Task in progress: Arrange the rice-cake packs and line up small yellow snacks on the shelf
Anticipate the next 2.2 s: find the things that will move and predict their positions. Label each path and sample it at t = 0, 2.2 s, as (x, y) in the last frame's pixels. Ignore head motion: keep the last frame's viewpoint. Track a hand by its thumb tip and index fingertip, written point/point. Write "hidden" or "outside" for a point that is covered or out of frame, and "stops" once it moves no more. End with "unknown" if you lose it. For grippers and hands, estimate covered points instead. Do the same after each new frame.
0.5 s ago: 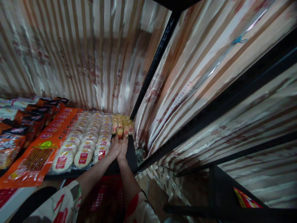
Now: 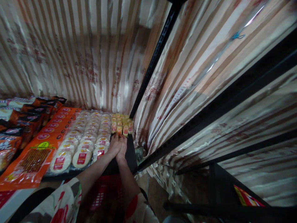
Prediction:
left hand: (120, 138)/(117, 133) (124, 158)/(128, 147)

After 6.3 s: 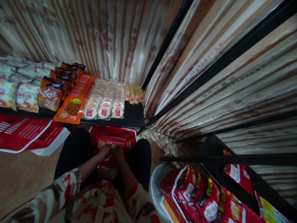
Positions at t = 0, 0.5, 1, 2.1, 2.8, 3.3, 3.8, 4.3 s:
small yellow snack packet: (113, 147) (117, 142) (119, 140) (124, 137) (125, 132) (127, 129) (128, 126) (130, 122)
left hand: (114, 148)/(114, 148) (114, 140)/(116, 138) (115, 137)/(116, 135) (119, 136)/(120, 133) (123, 135)/(122, 133) (126, 134)/(124, 133) (125, 132)/(126, 130) (124, 127)/(127, 125)
right hand: (116, 148)/(114, 145) (119, 141)/(119, 139) (121, 138)/(120, 137) (128, 136)/(124, 135) (136, 130)/(127, 135) (130, 130)/(128, 130) (128, 131)/(128, 127) (130, 126)/(131, 123)

